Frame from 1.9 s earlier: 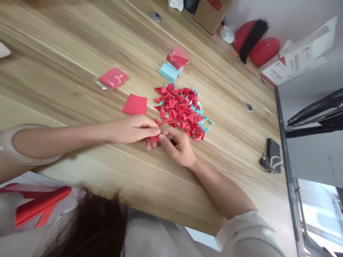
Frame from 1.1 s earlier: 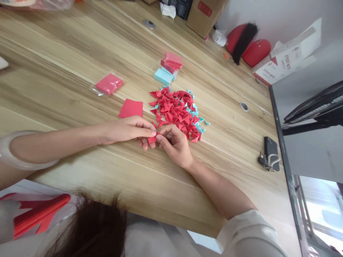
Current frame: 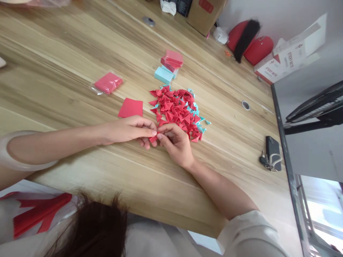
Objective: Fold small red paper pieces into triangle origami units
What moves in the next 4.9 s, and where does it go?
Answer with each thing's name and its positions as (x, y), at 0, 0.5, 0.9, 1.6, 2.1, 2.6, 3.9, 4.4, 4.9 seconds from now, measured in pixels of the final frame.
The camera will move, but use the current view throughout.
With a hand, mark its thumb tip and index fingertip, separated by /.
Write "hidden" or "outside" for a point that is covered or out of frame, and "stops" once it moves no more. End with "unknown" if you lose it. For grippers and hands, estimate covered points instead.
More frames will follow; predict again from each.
left hand: (159, 135)/(156, 141) (159, 135)/(155, 140) (158, 136)/(154, 140) (159, 139)/(154, 143) (160, 138)/(155, 142) (160, 136)/(153, 134) stops
right hand: (157, 136)/(158, 133) (156, 136)/(157, 135) (156, 138)/(158, 136) (155, 139)/(157, 140) (156, 138)/(159, 136) (152, 142)/(155, 131) (151, 144)/(150, 134) stops

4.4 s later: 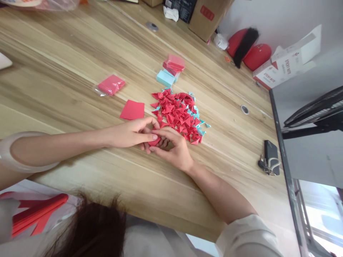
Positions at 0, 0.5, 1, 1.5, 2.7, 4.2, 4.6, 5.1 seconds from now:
left hand: (160, 139)/(157, 134) (160, 140)/(157, 136) (160, 141)/(156, 136) (160, 144)/(156, 138) (160, 144)/(155, 140) stops
right hand: (151, 148)/(150, 135) (151, 147)/(151, 137) (151, 146)/(151, 137) (151, 147)/(151, 139) (151, 146)/(153, 144) stops

